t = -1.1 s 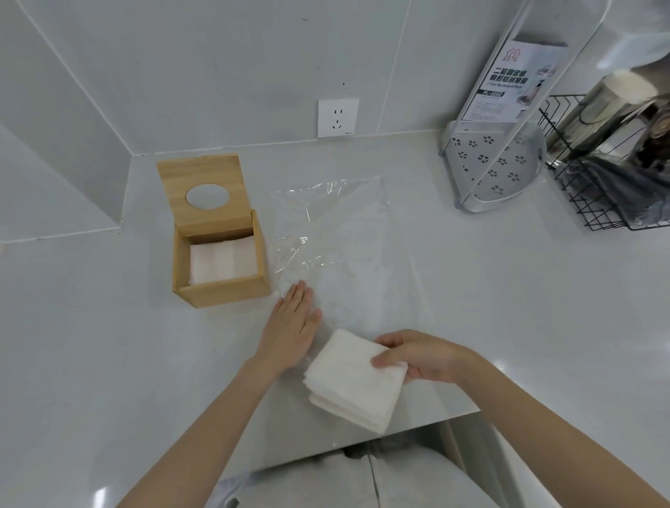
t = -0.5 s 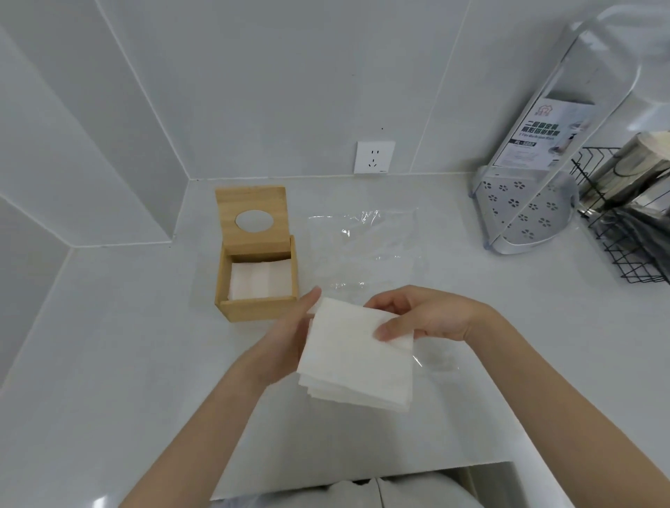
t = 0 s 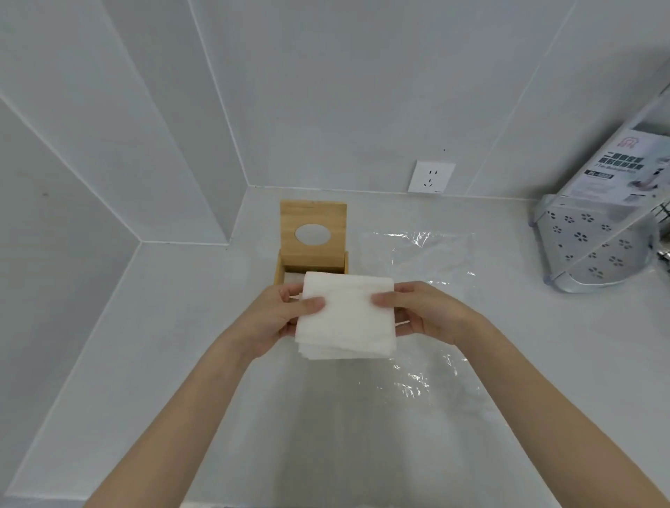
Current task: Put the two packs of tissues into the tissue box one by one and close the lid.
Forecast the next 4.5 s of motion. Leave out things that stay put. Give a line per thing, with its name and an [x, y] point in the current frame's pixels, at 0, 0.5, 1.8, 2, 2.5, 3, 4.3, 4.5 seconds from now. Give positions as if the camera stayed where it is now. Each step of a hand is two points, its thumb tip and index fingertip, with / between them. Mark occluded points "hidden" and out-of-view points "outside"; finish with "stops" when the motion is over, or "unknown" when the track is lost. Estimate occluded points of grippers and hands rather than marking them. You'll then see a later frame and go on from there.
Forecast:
stack of white tissues: [347, 314] [306, 268] [309, 280] stops
left hand: [325, 302]/[333, 291] [284, 265]/[289, 267] [289, 270]/[283, 283] [291, 271]/[283, 281] [293, 297]/[291, 278] [294, 305]/[287, 274] [294, 271]/[291, 256] [294, 230]/[286, 197]
right hand: [370, 302]/[361, 303] [338, 264]/[339, 266] [335, 302]/[342, 298] [337, 299]/[344, 298] [348, 277]/[343, 270] [344, 291]/[340, 269] [341, 263]/[332, 260] [354, 222]/[349, 205]

